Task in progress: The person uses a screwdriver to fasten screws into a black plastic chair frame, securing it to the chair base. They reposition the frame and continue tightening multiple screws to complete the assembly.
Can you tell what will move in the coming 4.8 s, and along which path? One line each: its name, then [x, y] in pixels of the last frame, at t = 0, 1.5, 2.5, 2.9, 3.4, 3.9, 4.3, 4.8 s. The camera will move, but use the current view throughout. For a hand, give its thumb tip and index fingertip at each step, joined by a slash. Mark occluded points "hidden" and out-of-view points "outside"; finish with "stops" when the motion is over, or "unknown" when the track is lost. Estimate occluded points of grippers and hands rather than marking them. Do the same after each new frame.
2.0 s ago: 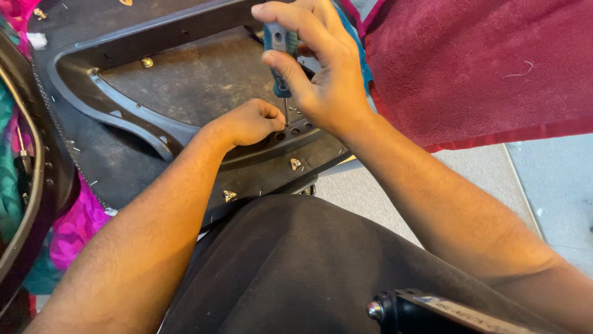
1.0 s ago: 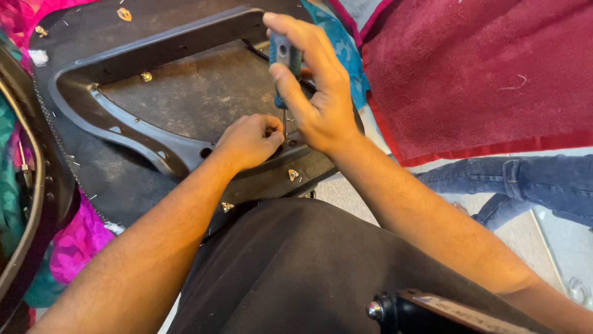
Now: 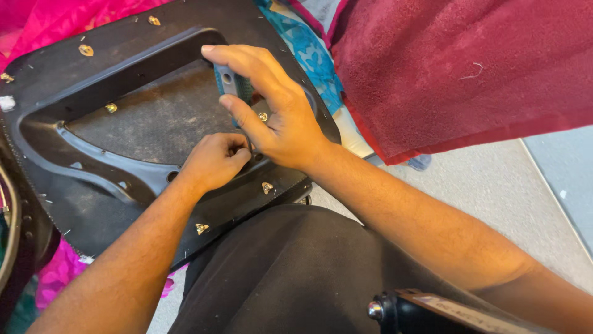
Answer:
teal and grey screwdriver: [235, 91] [234, 107] [230, 108] [230, 112] [234, 111] [211, 118] [204, 133] [194, 144]
left hand: [245, 152]/[245, 153] [237, 155]/[235, 157] [235, 154]/[234, 153] [236, 152]/[234, 152] [235, 151]/[233, 150] [243, 148]/[244, 152] [257, 146]/[265, 129] [258, 145]/[267, 133]
right hand: [230, 102]/[218, 60] [225, 120]/[222, 79] [220, 119]/[220, 83] [222, 122]/[218, 88] [226, 125]/[221, 88] [220, 123]/[196, 99] [210, 147]/[179, 124] [204, 152]/[171, 134]

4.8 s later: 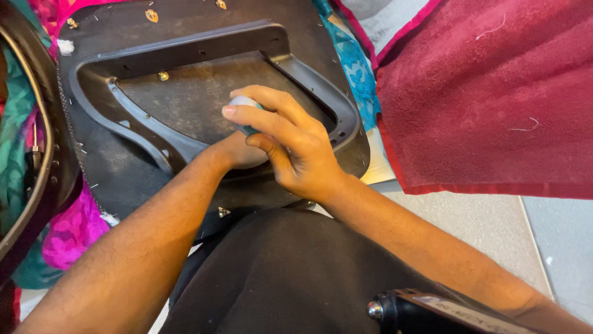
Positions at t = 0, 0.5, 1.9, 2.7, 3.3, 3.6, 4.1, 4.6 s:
teal and grey screwdriver: [248, 126] [259, 119] [253, 112] [256, 111] [268, 109] [269, 109] [271, 110] [265, 112]
left hand: [288, 141]/[299, 131] [300, 146]/[311, 134] [285, 155]/[289, 141] [300, 147]/[309, 132] [290, 152]/[298, 143] [285, 151]/[282, 151] [288, 151]/[283, 151] [291, 154]/[297, 146]
right hand: [253, 135]/[233, 112] [259, 130]/[247, 100] [252, 121]/[241, 90] [257, 124]/[247, 100] [280, 119]/[265, 92] [280, 120]/[264, 90] [282, 119]/[269, 94] [275, 122]/[261, 96]

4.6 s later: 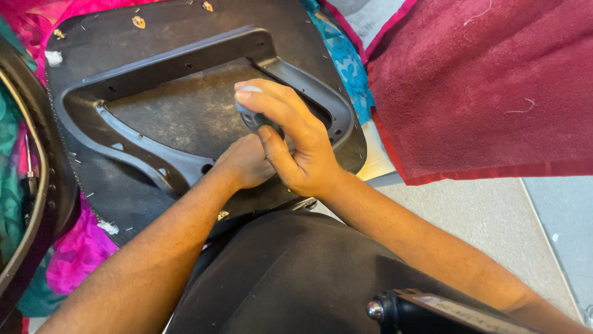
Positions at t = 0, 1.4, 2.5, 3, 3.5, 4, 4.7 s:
teal and grey screwdriver: [253, 120] [246, 106] [247, 103] [249, 106] [245, 102] [239, 114] [254, 101]
left hand: [284, 156]/[290, 148] [279, 157]/[284, 152] [278, 159]/[274, 160] [282, 155]/[280, 157] [275, 153]/[280, 146] [283, 152]/[281, 153] [278, 152]/[274, 155]
right hand: [265, 128]/[247, 104] [248, 120]/[238, 89] [251, 117]/[234, 87] [248, 121]/[235, 78] [243, 121]/[228, 82] [242, 132]/[226, 94] [255, 121]/[245, 79]

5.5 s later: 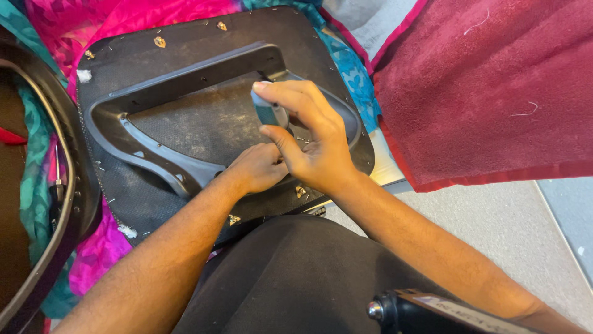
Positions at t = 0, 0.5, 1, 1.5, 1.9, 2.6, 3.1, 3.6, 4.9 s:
teal and grey screwdriver: [270, 112] [267, 112] [271, 107] [266, 109] [367, 76] [410, 111] [345, 134] [335, 134] [356, 142]
black plastic chair armrest frame: [203, 79] [204, 79] [202, 76] [203, 76] [204, 72] [165, 72] [167, 71] [170, 71] [189, 88]
left hand: [292, 163]/[289, 159] [289, 162]/[289, 159] [287, 161]/[287, 162] [287, 163]/[285, 164] [298, 154]/[294, 154] [293, 150]/[272, 138] [299, 149]/[280, 131] [301, 147]/[281, 129] [313, 180]/[295, 159]
right hand: [265, 130]/[263, 95] [268, 130]/[262, 93] [272, 127]/[260, 89] [263, 127]/[249, 90] [371, 68]/[414, 32] [423, 98]/[469, 75] [334, 144]/[338, 134] [328, 143]/[333, 129] [350, 152]/[356, 141]

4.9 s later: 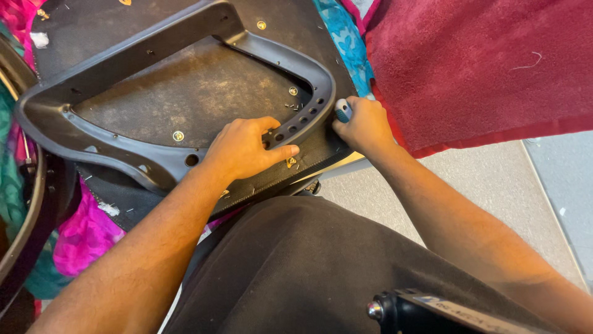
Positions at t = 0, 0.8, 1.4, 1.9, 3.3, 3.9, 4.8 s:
teal and grey screwdriver: [344, 112] [370, 100] [357, 90] [338, 99] [331, 103] [328, 100] [326, 112]
left hand: [297, 153]/[278, 132] [297, 153]/[280, 135] [301, 119]/[302, 99] [305, 112]/[303, 107] [299, 109]/[298, 106] [298, 110]/[296, 106] [300, 114]/[295, 110]
right hand: [337, 123]/[343, 111] [360, 105]/[367, 100] [336, 92]/[341, 89] [309, 106]/[314, 98] [303, 106]/[304, 110] [301, 102]/[304, 109] [299, 108]/[309, 119]

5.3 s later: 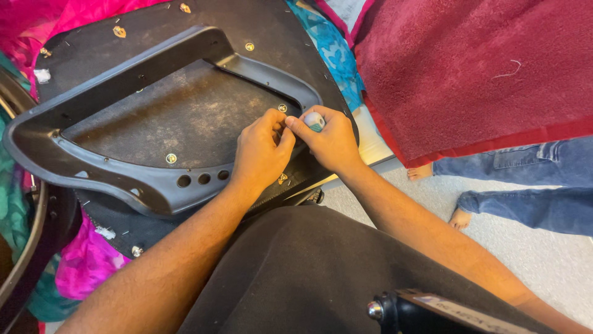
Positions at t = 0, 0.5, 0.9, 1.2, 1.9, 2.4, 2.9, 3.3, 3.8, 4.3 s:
teal and grey screwdriver: [315, 123] [316, 124] [316, 123] [316, 123] [315, 118] [338, 114] [319, 89] [304, 92] [299, 88] [300, 84]
small dark screw: hidden hidden hidden hidden [290, 123] [311, 113] [304, 100] [297, 109] stops
left hand: [292, 127]/[285, 125] [294, 129]/[286, 127] [295, 130]/[287, 128] [294, 130]/[287, 128] [290, 131]/[286, 122] [289, 128]/[284, 116] [294, 116]/[294, 107] [298, 109]/[303, 111] stops
right hand: [290, 121]/[298, 131] [290, 121]/[299, 130] [292, 121]/[300, 130] [291, 121]/[299, 129] [293, 123]/[295, 127] [315, 107]/[314, 110] [307, 99]/[312, 93] [298, 109]/[301, 91] [297, 111]/[300, 89] [299, 102]/[298, 86]

